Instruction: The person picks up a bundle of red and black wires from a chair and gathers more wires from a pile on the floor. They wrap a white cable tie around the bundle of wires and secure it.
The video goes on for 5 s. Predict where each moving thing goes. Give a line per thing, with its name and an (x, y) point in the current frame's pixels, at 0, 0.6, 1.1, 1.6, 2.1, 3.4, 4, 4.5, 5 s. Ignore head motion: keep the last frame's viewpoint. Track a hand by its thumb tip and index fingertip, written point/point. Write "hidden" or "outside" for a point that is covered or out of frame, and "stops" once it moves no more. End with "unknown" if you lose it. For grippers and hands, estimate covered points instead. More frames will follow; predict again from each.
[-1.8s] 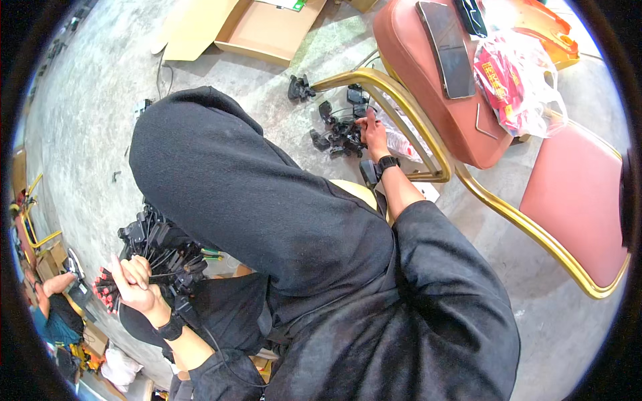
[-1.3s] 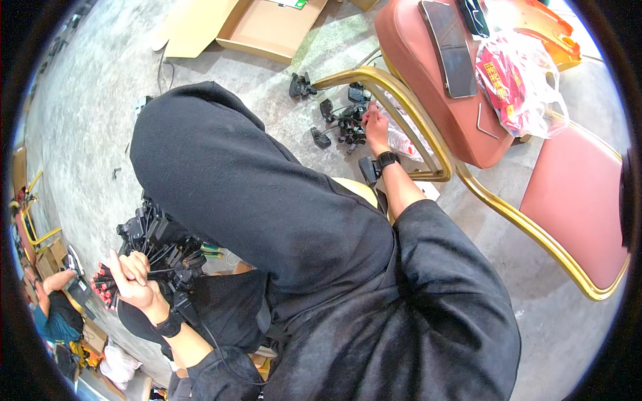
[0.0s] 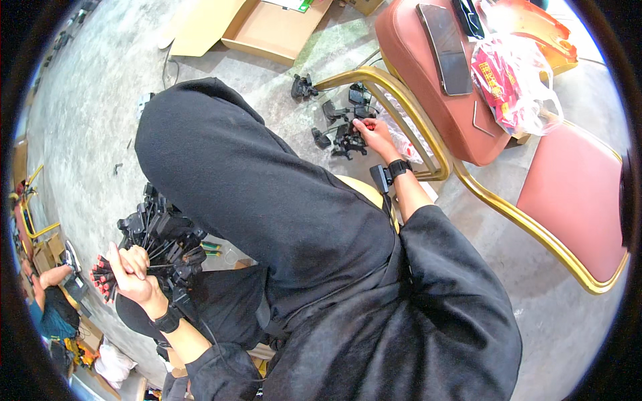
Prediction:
large bundle of red-tipped black wires: (156, 251) (157, 251) (158, 249) (157, 253) (158, 247) (130, 268) (127, 270) (135, 259) (138, 277)
small bunch of red-tipped black wires: (349, 139) (352, 151) (352, 152) (351, 151) (352, 145) (157, 281) (126, 207) (143, 216) (118, 278)
left hand: (111, 255)/(125, 254) (112, 248)/(127, 254) (113, 246)/(125, 240) (113, 250)/(124, 245) (114, 246)/(123, 235) (132, 254)/(123, 243) (119, 254)/(135, 261) (149, 250)/(131, 237) (137, 261)/(144, 260)
right hand: (353, 123)/(355, 132) (355, 136)/(357, 145) (354, 145)/(361, 149) (357, 137)/(362, 145) (354, 130)/(362, 141) unknown

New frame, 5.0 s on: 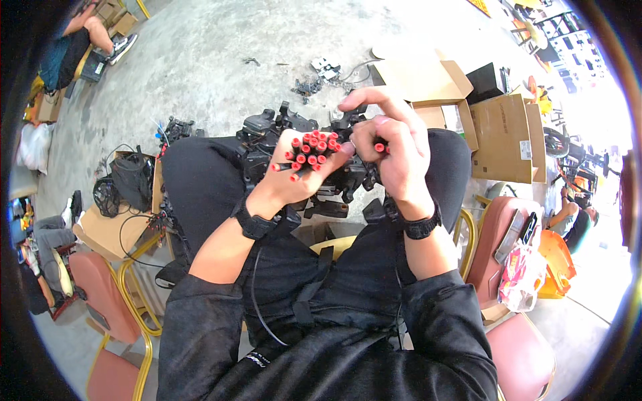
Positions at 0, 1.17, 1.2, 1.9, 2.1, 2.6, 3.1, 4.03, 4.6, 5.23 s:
large bundle of red-tipped black wires: (310, 153) (341, 152) (341, 152) (336, 144) (317, 134) (286, 119) (338, 156) (296, 149) (180, 188) (175, 190)
small bunch of red-tipped black wires: (377, 148) (382, 142) (383, 142) (364, 128) hidden hidden hidden hidden hidden hidden
small bunch of red-tipped black wires: (432, 218) (432, 218) (432, 218) (432, 218) (432, 218) (432, 218) (432, 218) (432, 218) (413, 220) (416, 210)
left hand: (348, 152)/(344, 158) (367, 172)/(373, 147) (368, 173)/(374, 147) (362, 152)/(359, 145) (341, 138)/(348, 127) (316, 106)/(318, 127) (321, 119)/(304, 135) (308, 152)/(292, 159) (210, 193)/(211, 194) (192, 190)/(194, 194)
right hand: (382, 119)/(346, 107) (356, 120)/(325, 113) (355, 121)/(325, 114) (346, 122)/(337, 79) (332, 190)/(327, 104) (366, 142)/(376, 95) (459, 243)/(453, 239) (396, 224)/(399, 229) (403, 257)/(411, 259) (395, 241)/(392, 241)

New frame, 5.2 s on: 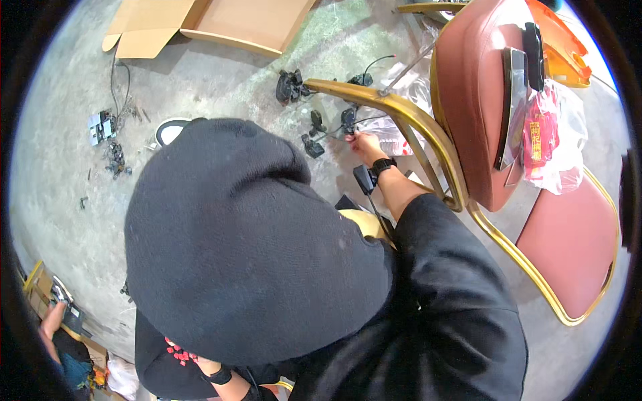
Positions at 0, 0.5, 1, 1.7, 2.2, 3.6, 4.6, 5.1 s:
large bundle of red-tipped black wires: (181, 352) (188, 336) (186, 334) (178, 323) (184, 327) (190, 330) (195, 335) (204, 344)
small bunch of red-tipped black wires: (336, 127) (343, 137) (354, 143) (348, 147) (345, 146) (344, 154) (352, 137) (347, 124)
left hand: (183, 335)/(186, 335) (204, 319)/(204, 327) (201, 316)/(209, 326) (192, 314)/(185, 306) (199, 316)/(191, 315) (209, 313)/(210, 323) (209, 322)/(203, 326) (217, 330)/(210, 331)
right hand: (357, 132)/(354, 136) (377, 148)/(374, 143) (371, 174)/(365, 179) (390, 160)/(377, 164) (384, 160)/(376, 168) (357, 126)/(355, 126) (358, 109)/(361, 111) (347, 101)/(353, 105)

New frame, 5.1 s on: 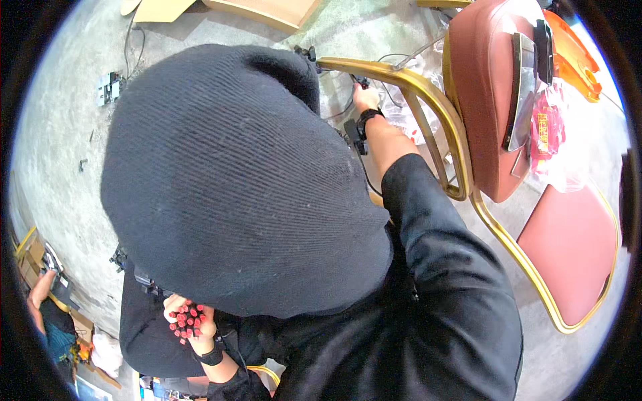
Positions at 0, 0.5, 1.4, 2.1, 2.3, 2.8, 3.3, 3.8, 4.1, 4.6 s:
large bundle of red-tipped black wires: (186, 317) (187, 314) (173, 316) (179, 314) (180, 324) (183, 338) (190, 311) (190, 305) stops
small bunch of red-tipped black wires: (349, 108) (367, 116) (374, 116) (366, 108) (363, 110) (353, 103) (345, 95) stops
left hand: (200, 303)/(192, 304) (208, 294)/(203, 309) (202, 278)/(197, 286) (204, 272)/(197, 280) (201, 279)/(195, 286) (202, 289)/(194, 293) (204, 296)/(192, 297) (209, 294)/(199, 301) (207, 289)/(200, 301) (208, 286)/(204, 299)
right hand: (351, 85)/(357, 90) (379, 90)/(373, 98) (415, 116)/(418, 116) (425, 84)/(412, 91) (420, 83)/(406, 88) (386, 77)/(383, 84) (353, 95)/(350, 93) (324, 90)/(328, 83) (319, 102)/(323, 101) (341, 102)/(341, 115)

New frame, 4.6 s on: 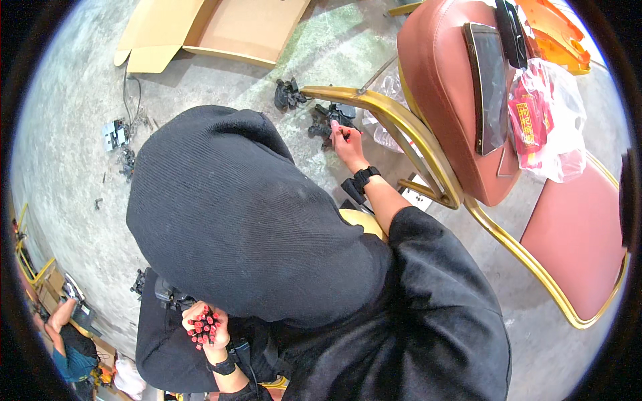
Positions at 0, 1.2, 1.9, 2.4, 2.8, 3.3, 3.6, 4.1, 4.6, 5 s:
large bundle of red-tipped black wires: (201, 322) (204, 315) (195, 338) (193, 319) (187, 328) (184, 324) (185, 311) (186, 323) (190, 343) (167, 372)
small bunch of red-tipped black wires: (331, 122) (361, 129) (349, 133) (343, 134) (317, 135) (323, 131) (333, 134) (295, 137) (327, 184) outside
left hand: (217, 309)/(213, 320) (222, 303)/(217, 318) (210, 316)/(199, 316) (212, 310)/(202, 312) (205, 311)/(205, 324) (199, 309)/(202, 321) (202, 298)/(204, 308) (184, 318)/(189, 327) (180, 346)/(191, 358) (156, 366)/(172, 374)
right hand: (330, 127)/(332, 139) (364, 120)/(368, 123) (380, 109)/(384, 117) (365, 119)/(371, 120) (326, 100)/(325, 102) (309, 87)/(317, 95) (335, 92)/(338, 88) (302, 129)/(306, 124) (352, 102)/(343, 117) unknown

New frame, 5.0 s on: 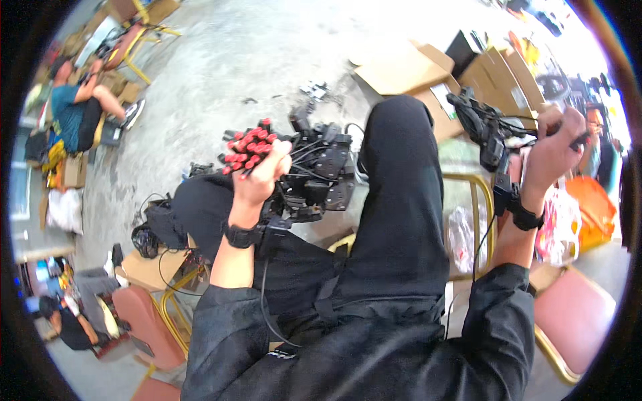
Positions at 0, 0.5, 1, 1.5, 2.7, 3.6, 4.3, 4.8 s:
large bundle of red-tipped black wires: (276, 157) (249, 110) (259, 114) (253, 125) (254, 129) (294, 129) stops
small bunch of red-tipped black wires: (502, 130) (350, 120) (335, 109) (339, 110) (327, 110) (319, 78) (316, 96) (308, 94)
left hand: (283, 143)/(274, 163) (273, 97)/(270, 114) (278, 105)/(277, 107) (271, 114)/(272, 124) (275, 119)/(275, 123) (321, 117)/(321, 106) (325, 114)/(327, 107) (325, 125)/(324, 110)
right hand: (570, 108)/(557, 117) (342, 42)/(358, 69) (339, 33)/(332, 70) (339, 47)/(339, 79) (322, 70)/(306, 79) (287, 66)/(282, 63) (323, 69)/(293, 59) (297, 80)/(288, 63)

